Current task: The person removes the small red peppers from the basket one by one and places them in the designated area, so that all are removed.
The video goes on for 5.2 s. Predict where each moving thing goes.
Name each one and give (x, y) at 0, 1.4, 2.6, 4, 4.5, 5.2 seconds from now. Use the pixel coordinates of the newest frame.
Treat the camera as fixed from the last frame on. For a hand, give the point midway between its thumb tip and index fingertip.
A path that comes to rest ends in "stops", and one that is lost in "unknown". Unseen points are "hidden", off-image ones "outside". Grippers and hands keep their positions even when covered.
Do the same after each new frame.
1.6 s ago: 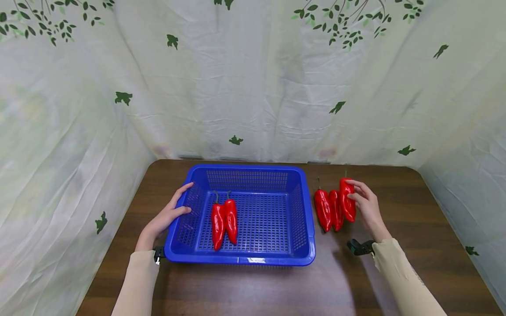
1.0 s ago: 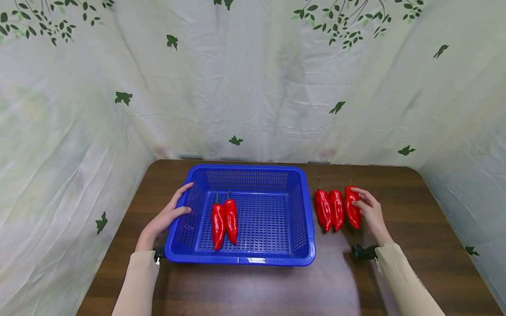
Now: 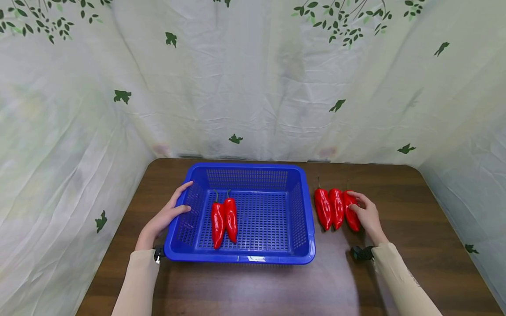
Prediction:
right hand: (342, 198) (346, 198) (329, 176) (252, 187) (235, 195) (226, 201)

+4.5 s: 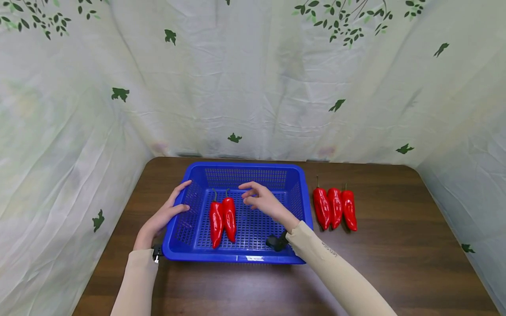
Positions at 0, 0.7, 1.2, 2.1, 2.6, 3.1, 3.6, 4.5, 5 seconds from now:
red pepper: (229, 219) (229, 219) (230, 219) (229, 221) (230, 220) (233, 215) (244, 205) (280, 195) (294, 192)
right hand: (234, 194) (224, 200) (219, 204) (217, 211) (218, 209) (219, 205) (231, 192) (268, 180) (284, 177)

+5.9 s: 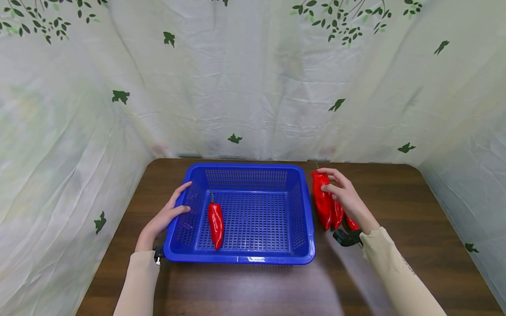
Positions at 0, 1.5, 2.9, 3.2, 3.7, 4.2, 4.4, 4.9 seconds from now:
red pepper: (322, 194) (358, 205) (364, 212) stops
right hand: (313, 177) (351, 188) (354, 196) (357, 196) (362, 191) (346, 183) (336, 184) (317, 181)

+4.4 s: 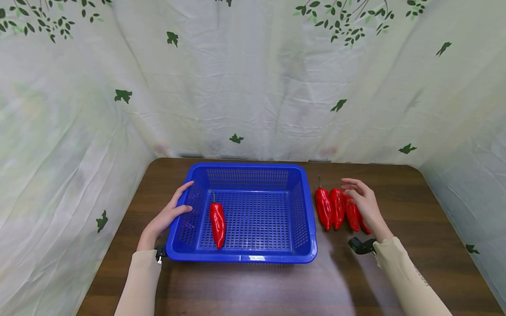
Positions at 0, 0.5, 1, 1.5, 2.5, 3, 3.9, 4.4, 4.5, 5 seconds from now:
right hand: (338, 184) (319, 180) (303, 175) (282, 175) (246, 187) (231, 193) (218, 203) (212, 208) (212, 209) (208, 213)

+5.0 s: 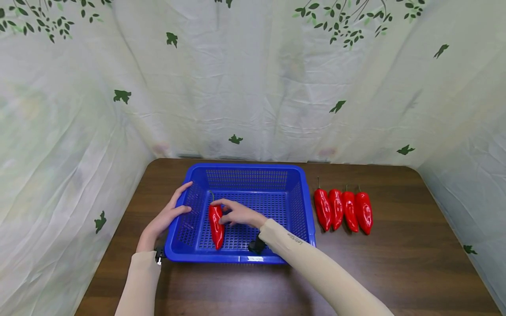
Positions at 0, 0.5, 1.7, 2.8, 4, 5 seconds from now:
red pepper: (217, 226) (217, 227) (204, 221) (203, 221) (203, 224) (217, 212)
right hand: (207, 213) (206, 216) (206, 211) (199, 213) (197, 217) (208, 201)

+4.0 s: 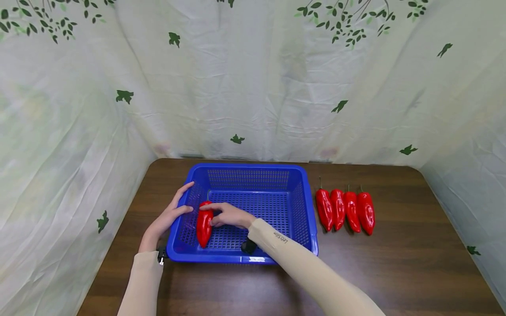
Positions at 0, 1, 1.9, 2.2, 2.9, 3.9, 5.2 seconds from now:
red pepper: (205, 224) (219, 212) (247, 197) (256, 196) (278, 194) (302, 194) (337, 199)
right hand: (198, 217) (209, 201) (239, 188) (247, 187) (269, 181) (294, 182) (330, 184)

